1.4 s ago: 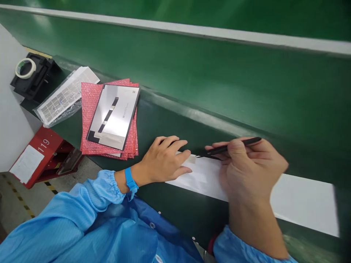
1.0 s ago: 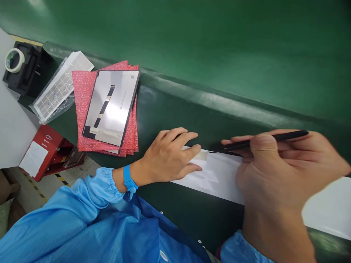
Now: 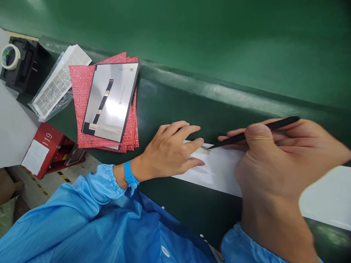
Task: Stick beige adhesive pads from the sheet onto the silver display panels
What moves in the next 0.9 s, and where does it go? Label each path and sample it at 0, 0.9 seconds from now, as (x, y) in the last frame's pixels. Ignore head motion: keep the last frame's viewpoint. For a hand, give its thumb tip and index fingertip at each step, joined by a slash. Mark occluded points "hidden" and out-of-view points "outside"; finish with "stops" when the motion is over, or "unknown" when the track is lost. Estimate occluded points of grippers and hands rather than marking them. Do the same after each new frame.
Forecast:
beige adhesive pad: (203, 150) outside
left hand: (200, 161)/(198, 145) outside

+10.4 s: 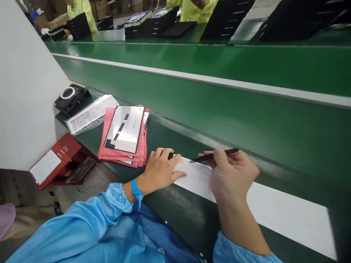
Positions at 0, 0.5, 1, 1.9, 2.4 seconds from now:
black tweezers: (215, 156) (212, 152) (207, 152) hidden outside
beige adhesive pad: (180, 160) (180, 160) (180, 160) hidden outside
left hand: (188, 175)/(182, 158) (188, 175)/(182, 157) (188, 176)/(182, 158) (265, 201)/(266, 190) outside
right hand: (217, 148)/(221, 152) (208, 146)/(211, 151) (204, 146)/(207, 151) unknown

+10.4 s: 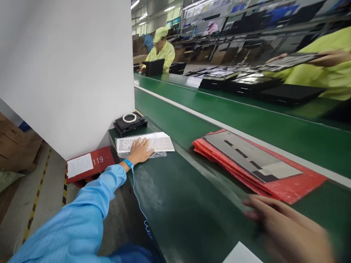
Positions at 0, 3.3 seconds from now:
left hand: (158, 148)/(154, 140) outside

